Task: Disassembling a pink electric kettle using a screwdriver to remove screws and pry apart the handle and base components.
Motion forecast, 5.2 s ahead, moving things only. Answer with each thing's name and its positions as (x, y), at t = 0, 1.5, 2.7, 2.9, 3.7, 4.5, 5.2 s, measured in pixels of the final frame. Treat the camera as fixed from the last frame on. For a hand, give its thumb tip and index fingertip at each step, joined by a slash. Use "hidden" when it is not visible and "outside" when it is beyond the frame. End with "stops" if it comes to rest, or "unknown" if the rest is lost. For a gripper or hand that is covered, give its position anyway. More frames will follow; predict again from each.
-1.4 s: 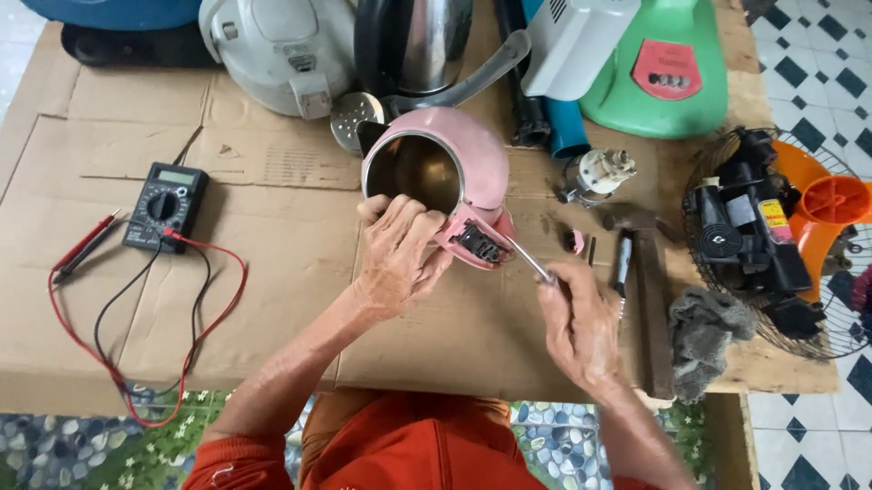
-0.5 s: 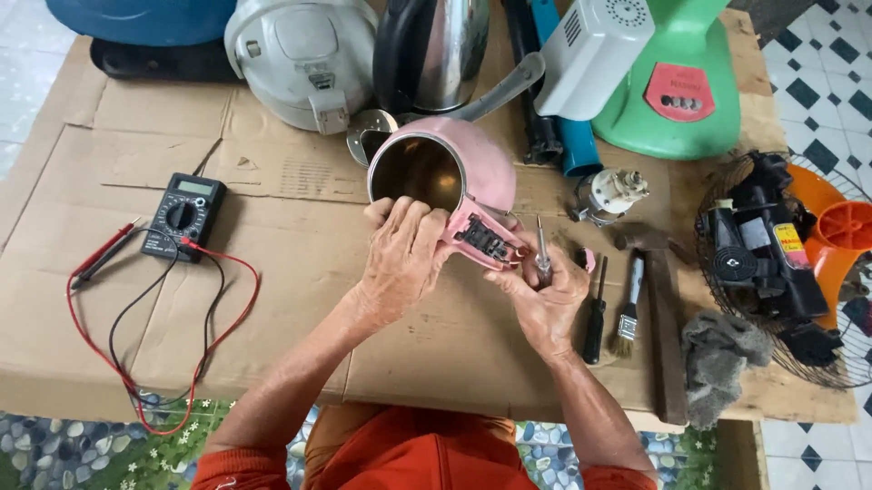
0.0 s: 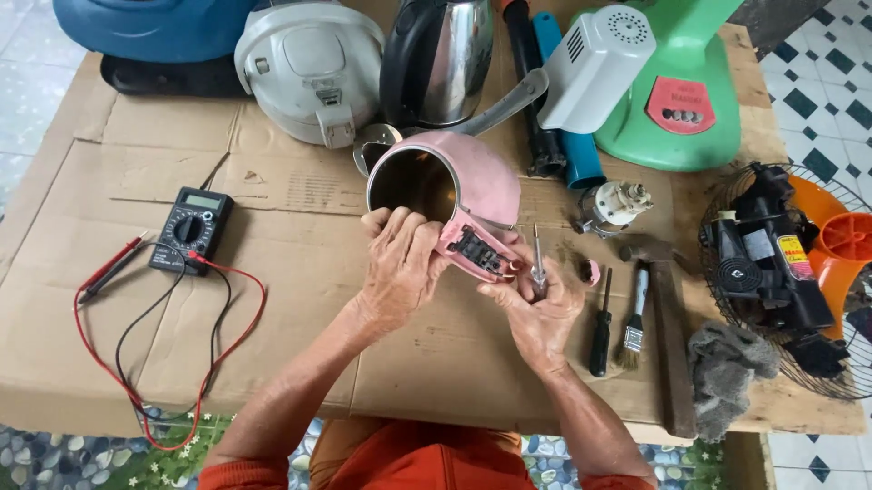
screwdriver with silver shaft: (538, 271) (529, 265) (551, 294) (553, 295) (543, 292) (546, 293) (544, 284)
left hand: (461, 258)/(444, 228) (469, 241)/(456, 229) (492, 254)/(480, 242) stops
right hand: (475, 287)/(511, 251) (544, 275)/(526, 237) (551, 297)/(553, 285) (555, 298)/(552, 284) (554, 299)/(544, 284) (551, 306)/(548, 296) (558, 314)/(560, 284)

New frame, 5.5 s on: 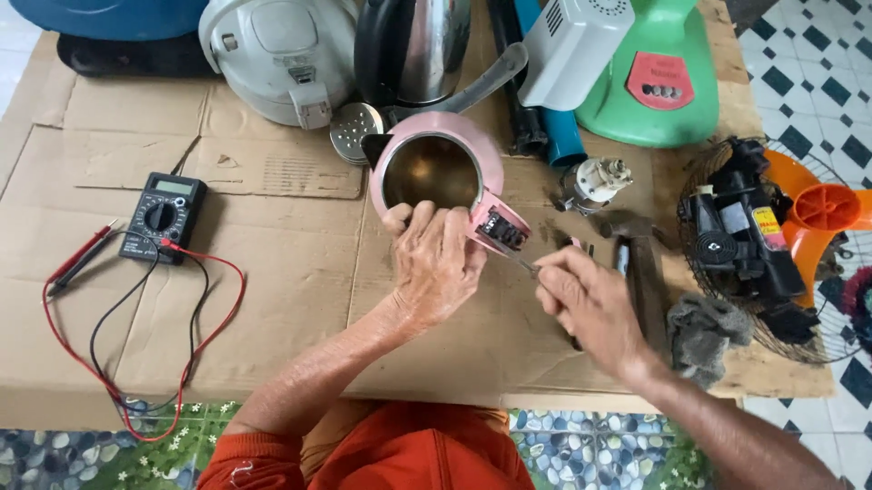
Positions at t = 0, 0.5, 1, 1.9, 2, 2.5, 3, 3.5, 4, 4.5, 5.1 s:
screwdriver with silver shaft: (533, 269) (535, 262) (525, 277) (531, 273) (540, 273) (543, 255) (540, 269) (528, 260) (521, 258) (525, 254) (518, 246)
right hand: (549, 267)/(536, 277) (554, 281)/(545, 267) (540, 274)/(525, 281) (548, 271)/(533, 277) (535, 292)/(542, 266) (548, 262)/(549, 244) (527, 295)/(543, 260) (534, 264)/(530, 272) (528, 272)/(524, 247) (556, 280)/(543, 243) (525, 264)/(524, 242)

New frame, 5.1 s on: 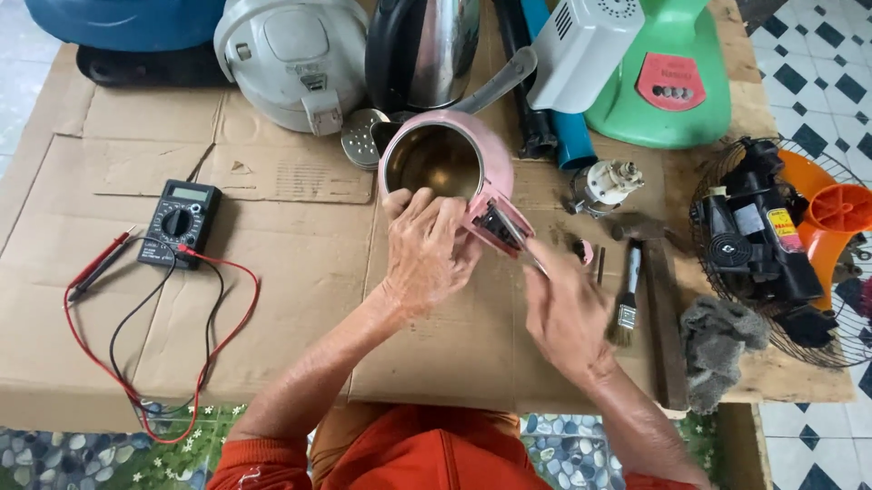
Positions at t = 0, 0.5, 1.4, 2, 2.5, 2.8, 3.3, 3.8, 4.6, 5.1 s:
screwdriver with silver shaft: (525, 246) (508, 236) (555, 281) (498, 251) (499, 255) (530, 249) (529, 285) (525, 292) (555, 289) (559, 280)
left hand: (475, 224)/(466, 216) (477, 219)/(468, 209) (479, 230)/(457, 212) (471, 230)/(455, 216) (476, 232)/(457, 222) (478, 234)/(455, 221) (468, 231)/(443, 228) (472, 233)/(449, 228) (478, 236)/(459, 238) (482, 237)/(462, 242)
right hand: (531, 264)/(530, 243) (516, 258)/(515, 240) (551, 293)/(561, 275) (499, 276)/(502, 257) (499, 271)/(505, 253) (521, 257)/(525, 232) (534, 298)/(541, 277) (524, 300)/(533, 281) (560, 304)/(558, 276) (568, 290)/(560, 262)

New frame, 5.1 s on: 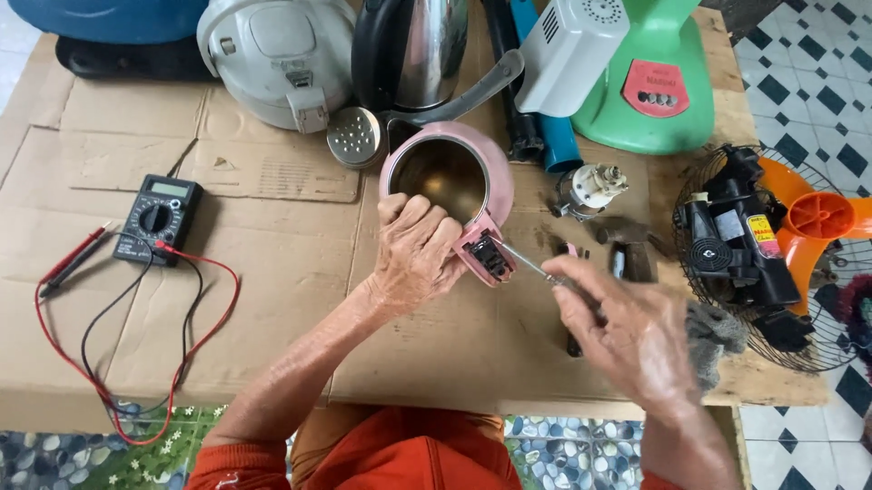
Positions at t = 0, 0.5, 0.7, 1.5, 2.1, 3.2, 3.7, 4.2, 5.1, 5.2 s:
screwdriver with silver shaft: (552, 279) (544, 278) (534, 282) (537, 273) (537, 252) (536, 242) (536, 255) (528, 255) stops
left hand: (476, 237)/(456, 241) (475, 237)/(447, 241) (474, 236)/(444, 239) (476, 233)/(454, 242) (483, 221)/(458, 231) (480, 216)/(457, 229) (477, 225)/(451, 240) (472, 227)/(442, 236) stops
right hand: (561, 289)/(553, 262) (556, 285)/(539, 270) (541, 288)/(531, 272) (535, 284)/(541, 268) (549, 264)/(554, 243) (552, 250)/(546, 224) (550, 253)/(534, 253) (541, 263)/(534, 239) (537, 265)/(542, 240) (541, 269)/(533, 259)

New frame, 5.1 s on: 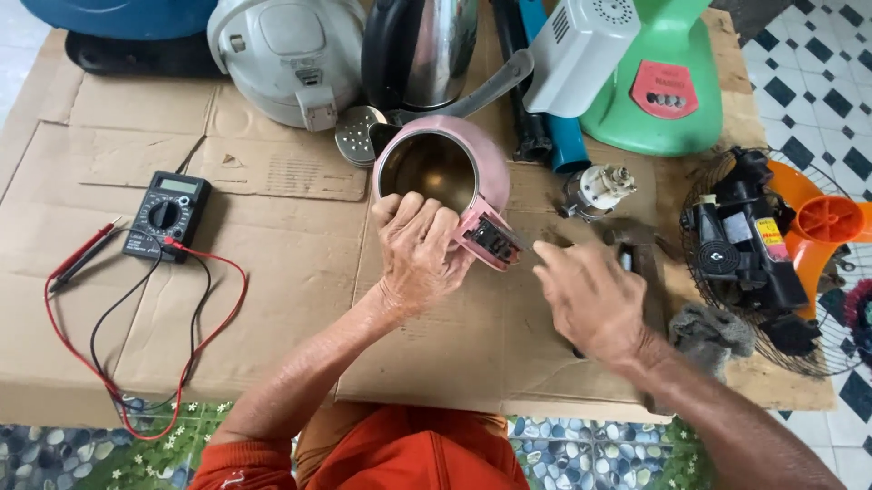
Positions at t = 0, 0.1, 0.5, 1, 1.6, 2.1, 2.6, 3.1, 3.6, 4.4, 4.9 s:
screwdriver with silver shaft: (531, 253) (531, 255) (546, 265) (548, 272) (536, 287) (534, 287) (530, 288) (527, 287) (513, 272) stops
right hand: (544, 264)/(549, 240) (547, 269)/(539, 258) (544, 277)/(539, 259) (548, 278)/(540, 261) (532, 293)/(527, 270) (535, 295)/(524, 273) (537, 304)/(532, 274) (528, 302)/(526, 274) (526, 290)/(526, 262) (537, 284)/(531, 267) (528, 268)/(522, 264)

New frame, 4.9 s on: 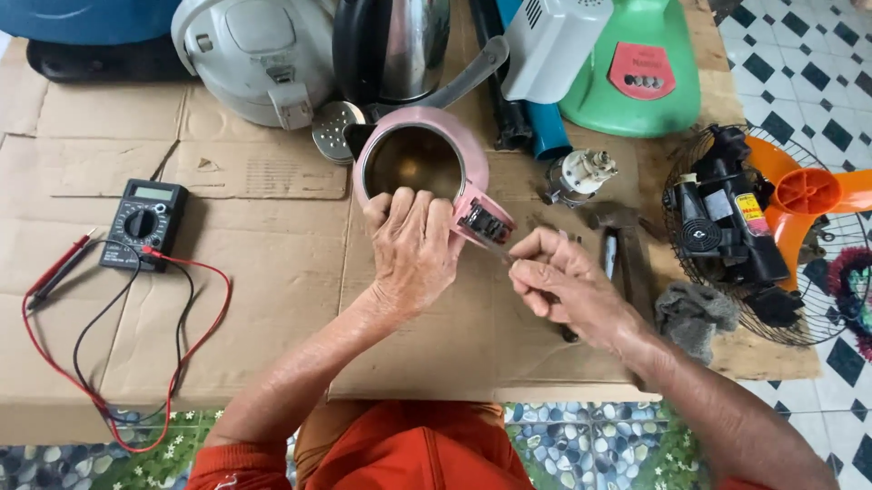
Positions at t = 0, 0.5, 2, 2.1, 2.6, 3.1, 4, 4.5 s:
pink electric kettle: (422, 167) (428, 168) (446, 157) (452, 159) (449, 168) (448, 174) stops
screwdriver with silver shaft: (507, 261) (525, 253) (512, 244) (514, 244) (521, 260) (534, 280) (512, 286) (537, 282)
left hand: (462, 211)/(445, 221) (473, 211)/(452, 222) (501, 214)/(460, 209) (504, 216)/(459, 210) (488, 223)/(455, 215) (479, 228)/(446, 228) (471, 232)/(437, 226) (470, 225)/(438, 232)
right hand: (518, 261)/(511, 256) (525, 259)/(521, 241) (535, 261)/(530, 245) (539, 268)/(537, 244) (534, 268)/(531, 259) (543, 288)/(529, 279) (506, 292)/(515, 274) (541, 284)/(541, 266)

